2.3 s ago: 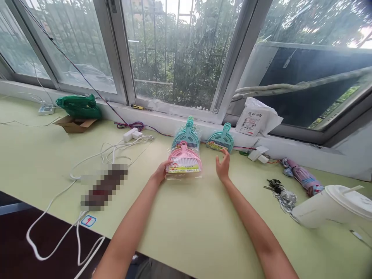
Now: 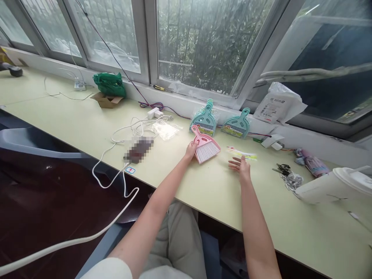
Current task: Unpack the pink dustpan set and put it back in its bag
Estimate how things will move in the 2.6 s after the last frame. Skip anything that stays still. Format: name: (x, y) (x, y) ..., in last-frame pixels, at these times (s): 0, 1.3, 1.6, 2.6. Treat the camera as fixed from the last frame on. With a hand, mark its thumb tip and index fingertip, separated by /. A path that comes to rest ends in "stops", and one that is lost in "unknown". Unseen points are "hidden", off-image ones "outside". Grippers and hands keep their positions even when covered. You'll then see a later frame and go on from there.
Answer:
pink dustpan: (207, 146) (221, 155) (227, 158) (197, 160)
pink hand brush: (204, 147) (223, 155) (227, 158) (234, 174)
yellow-green label card: (241, 154) (267, 164) stops
left hand: (199, 140)/(199, 141) (221, 146)/(224, 144) (225, 149)/(227, 147) (189, 149)/(187, 151)
right hand: (239, 156)/(231, 162) (232, 150)/(230, 152) (237, 154)/(236, 155) (236, 169)/(242, 171)

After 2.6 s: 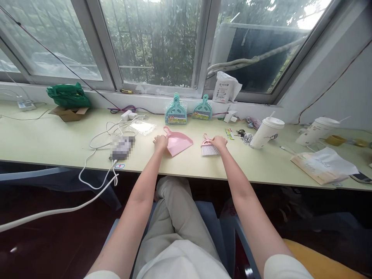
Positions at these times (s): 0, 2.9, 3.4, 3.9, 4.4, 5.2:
pink dustpan: (177, 143) (190, 140) (194, 131) (185, 130) (179, 128) (184, 129)
pink hand brush: (208, 146) (190, 140) (194, 135) (184, 130) (179, 128) (184, 129)
yellow-green label card: (229, 134) (229, 134) (229, 134) (217, 129) (196, 136) (194, 123)
left hand: (168, 135)/(167, 138) (182, 140)/(185, 140) (195, 132)/(191, 127) (182, 130)/(180, 128) (178, 128)/(174, 126) (185, 127)/(182, 127)
right hand: (208, 141)/(213, 142) (189, 137)/(188, 140) (193, 129)/(194, 129) (216, 135)/(215, 134) (197, 137)/(194, 137) (194, 129)/(194, 127)

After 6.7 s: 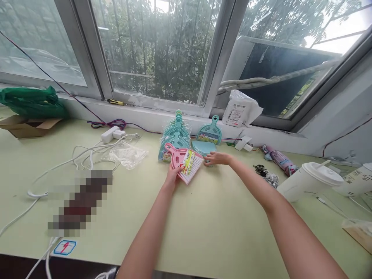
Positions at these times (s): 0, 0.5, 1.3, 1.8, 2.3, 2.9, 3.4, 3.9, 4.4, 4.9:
pink dustpan: (185, 163) (186, 163) (187, 166) (189, 165) (191, 161) (207, 167) (212, 167) (218, 166) (213, 164) (215, 164)
pink hand brush: (184, 163) (185, 163) (187, 165) (188, 164) (189, 161) (205, 166) (211, 167) (217, 166) (212, 163) (214, 163)
yellow-green label card: (188, 162) (190, 161) (190, 163) (190, 161) (194, 162) (213, 181) (224, 176) (230, 170) (224, 166) (226, 165)
teal dustpan set: (204, 147) (207, 139) (206, 132) (210, 133) stops
teal dustpan set in clear wrap: (174, 144) (174, 144) (174, 144) (174, 144) (174, 144) (174, 144) (185, 168) (179, 139) (179, 134) (182, 134)
left hand: (186, 168)/(179, 157) (186, 167)/(178, 159) (188, 169)/(182, 160) (188, 169)/(182, 160) (190, 169)/(184, 158) (162, 165)/(147, 157) (169, 167)/(164, 166) (166, 148)/(165, 146) (168, 139)/(166, 134) (178, 141)/(184, 136)
right hand: (213, 160)/(206, 164) (212, 144)/(210, 141) (207, 143)/(202, 136) (212, 144)/(208, 138) (210, 161)/(211, 157) (216, 174)/(218, 170) (217, 173)/(219, 171) (225, 171)/(227, 171) (223, 167)/(223, 167) (223, 167)/(224, 167)

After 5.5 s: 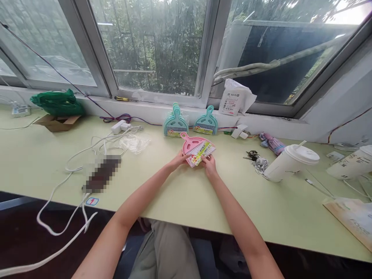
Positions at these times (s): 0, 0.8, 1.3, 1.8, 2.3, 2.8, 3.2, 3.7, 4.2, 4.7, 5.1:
pink dustpan: (196, 149) (192, 154) (196, 155) (188, 157) (185, 162) (186, 162) (190, 161) (190, 153) (187, 154) (188, 152) (192, 151)
pink hand brush: (195, 148) (190, 152) (195, 153) (187, 156) (184, 162) (185, 161) (188, 161) (188, 152) (187, 153) (187, 151) (191, 150)
clear plastic bag: (135, 143) (135, 143) (145, 145) (154, 150) (157, 149) (170, 149) (168, 151) (177, 141) (178, 144) (180, 145) (184, 140)
yellow-green label card: (201, 153) (195, 160) (199, 160) (193, 162) (192, 165) (192, 165) (195, 163) (194, 159) (193, 159) (193, 159) (196, 159)
left hand: (192, 154)/(191, 149) (189, 160)/(181, 155) (157, 155)/(156, 153) (163, 158)/(164, 154) (158, 157)/(165, 152) (170, 158)/(178, 155) (173, 158)/(180, 152) (163, 146)/(163, 143) (180, 158)/(185, 152) (183, 161)/(181, 151) (186, 160)/(171, 144)
right hand: (201, 155)/(204, 153) (195, 162)/(198, 159) (198, 162)/(202, 158) (192, 164)/(195, 160) (192, 167)/(193, 161) (192, 166)/(193, 161) (195, 165)/(196, 162) (195, 162)/(196, 159) (192, 163)/(194, 159) (193, 162)/(195, 157) (199, 159)/(200, 157)

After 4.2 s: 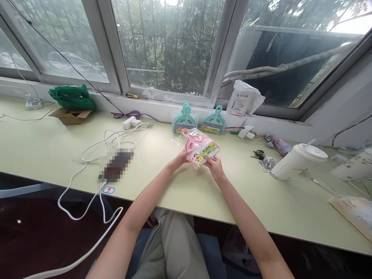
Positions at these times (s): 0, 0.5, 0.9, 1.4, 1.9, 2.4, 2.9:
pink dustpan: (200, 148) (201, 147) (205, 146) (205, 146) (209, 145) (205, 147) (193, 145)
pink hand brush: (199, 147) (199, 146) (204, 145) (204, 146) (208, 144) (204, 146) (192, 145)
clear plastic bag: (189, 139) (192, 140) (197, 136) (201, 143) (209, 147) (204, 150) (194, 150)
yellow-green label card: (205, 153) (205, 154) (208, 154) (208, 154) (211, 153) (207, 154) (196, 151)
left hand: (194, 151)/(197, 146) (196, 155)/(193, 146) (200, 154)/(184, 138) (196, 154)/(196, 156) (199, 151)/(197, 146) (200, 156)/(201, 151) (186, 152)/(188, 148)
right hand: (205, 156)/(206, 154) (205, 156)/(206, 152) (211, 154)/(211, 152) (209, 154)/(210, 153) (213, 154)/(214, 153) (210, 155)/(212, 152) (206, 160)/(208, 151)

